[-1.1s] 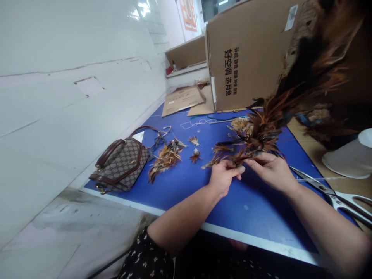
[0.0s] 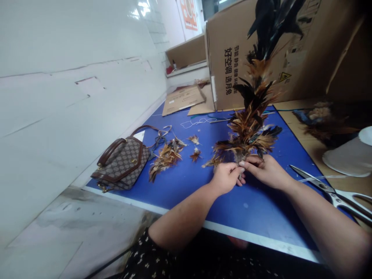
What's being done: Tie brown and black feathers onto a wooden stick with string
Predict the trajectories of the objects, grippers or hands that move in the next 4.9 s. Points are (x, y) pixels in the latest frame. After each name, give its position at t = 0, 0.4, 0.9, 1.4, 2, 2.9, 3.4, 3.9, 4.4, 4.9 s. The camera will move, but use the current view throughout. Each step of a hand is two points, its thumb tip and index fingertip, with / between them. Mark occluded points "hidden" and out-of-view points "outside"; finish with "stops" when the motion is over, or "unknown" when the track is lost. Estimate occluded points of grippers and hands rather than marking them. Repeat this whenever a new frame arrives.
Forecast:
feather-covered wooden stick: (257, 93) (249, 92) (243, 89) (271, 85) (297, 79) (280, 109) (278, 110) (283, 102) (283, 96) (287, 93)
brown and black feather tuft: hidden hidden hidden hidden hidden hidden hidden (202, 162) (209, 163) (216, 161)
golden-brown feather clump: (164, 158) (164, 158) (164, 158) (164, 158) (164, 158) (159, 162) (172, 153) (199, 157) stops
left hand: (246, 167)/(243, 176) (245, 168)/(243, 176) (248, 169)/(244, 180) (246, 169)/(248, 169) (219, 150)/(222, 149) (185, 152)/(185, 150) (173, 158)/(174, 155) (181, 150)/(177, 148) (210, 166)/(210, 164) (205, 160)/(216, 159)
right hand: (240, 164)/(244, 172) (239, 163)/(243, 170) (240, 163)/(244, 170) (249, 154)/(251, 159) (255, 149)/(258, 155) (257, 149)/(261, 154) (256, 150)/(258, 154) (256, 149)/(259, 155) (254, 150)/(256, 156) (254, 150)/(257, 157)

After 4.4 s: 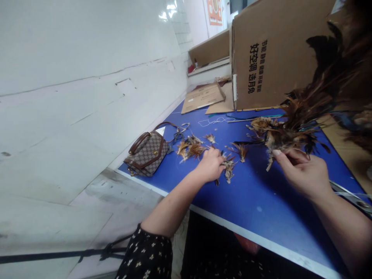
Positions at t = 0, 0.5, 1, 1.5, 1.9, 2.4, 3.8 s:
feather-covered wooden stick: (317, 97) (321, 94) (323, 89) (332, 80) (328, 76) (323, 76) (299, 82)
brown and black feather tuft: (224, 163) (231, 162) (228, 162) (226, 156) (251, 146) (264, 144) hidden
left hand: (225, 165)/(225, 164) (220, 160)/(231, 159) (229, 174)/(225, 173) (221, 160)/(221, 163) (256, 154)/(251, 156) (271, 154)/(267, 160) (271, 164)/(264, 167)
right hand: (275, 154)/(277, 160) (275, 154)/(277, 162) (275, 153)/(281, 165) (276, 154)/(279, 165) (273, 155)/(273, 164) (272, 156)/(269, 163) (267, 160)/(269, 172)

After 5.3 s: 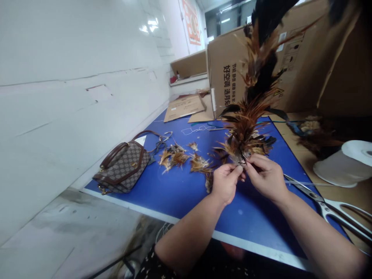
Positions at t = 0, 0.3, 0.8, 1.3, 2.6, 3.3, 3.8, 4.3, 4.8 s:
feather-covered wooden stick: (256, 93) (251, 95) (246, 96) (250, 96) (247, 100) (247, 101) (242, 102) (253, 102) (259, 102)
left hand: (244, 167)/(242, 169) (243, 168)/(244, 170) (244, 168)/(244, 174) (245, 168)/(242, 172) (245, 173)/(244, 176) (243, 169)/(240, 173) (239, 166)/(237, 170) (242, 167)/(242, 173) (243, 168)/(242, 173)
right hand: (243, 163)/(244, 171) (243, 164)/(245, 177) (243, 164)/(245, 179) (244, 161)/(245, 176) (240, 166)/(244, 179) (242, 167)/(240, 171) (239, 166)/(239, 171) (239, 165)/(244, 171) (241, 165)/(245, 171)

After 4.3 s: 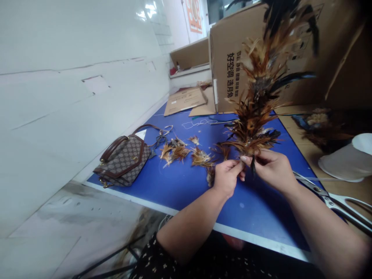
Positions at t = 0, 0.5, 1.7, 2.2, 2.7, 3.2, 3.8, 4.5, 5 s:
feather-covered wooden stick: (260, 91) (266, 91) (288, 96) (262, 93) (270, 90) (298, 96) (269, 95) (255, 92) (256, 93)

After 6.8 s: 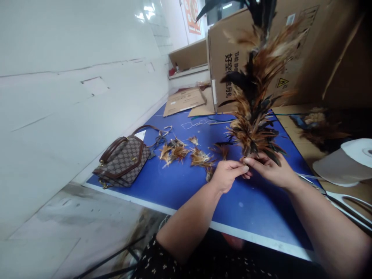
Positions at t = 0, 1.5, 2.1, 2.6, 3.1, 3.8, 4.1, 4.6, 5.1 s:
feather-covered wooden stick: (256, 89) (254, 93) (242, 90) (259, 75) (232, 95) (193, 148) (193, 184) (225, 211) (222, 214)
left hand: (251, 168)/(250, 171) (247, 167)/(241, 170) (255, 168)/(254, 176) (248, 166)/(245, 173) (245, 165)/(243, 164) (248, 182)/(260, 166) (256, 165)/(258, 162) (294, 146)/(276, 156) (259, 153)/(247, 162)

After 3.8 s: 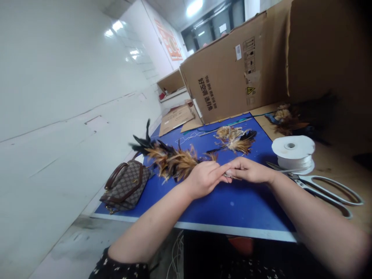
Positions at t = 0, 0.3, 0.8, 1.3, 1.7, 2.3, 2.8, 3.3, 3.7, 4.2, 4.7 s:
feather-covered wooden stick: (177, 161) (179, 190) (204, 206) (206, 211) (199, 216) (195, 192) (197, 194) (196, 194) (196, 195) (196, 196) (199, 201)
large white-handled scissors: (301, 180) (301, 180) (301, 180) (301, 180) (301, 182) (276, 203) (250, 180) (250, 174) (246, 174) (245, 175) (246, 171)
left hand: (226, 180)/(233, 165) (225, 165)/(228, 162) (236, 146)/(235, 155) (226, 155)/(223, 164) (220, 157)/(219, 167) (218, 140)/(218, 148) (217, 144)/(218, 152) (216, 146)/(216, 155) (217, 149)/(218, 158) (217, 153)/(218, 163) (215, 154)/(216, 164)
right hand: (226, 173)/(229, 183) (231, 163)/(232, 174) (230, 163)/(233, 173) (246, 165)/(241, 160) (316, 196)/(308, 191) (271, 210)/(280, 212) (248, 174)/(243, 192) (246, 168)/(244, 185) (245, 167)/(242, 186) (241, 170)/(242, 187) (245, 173)/(257, 179)

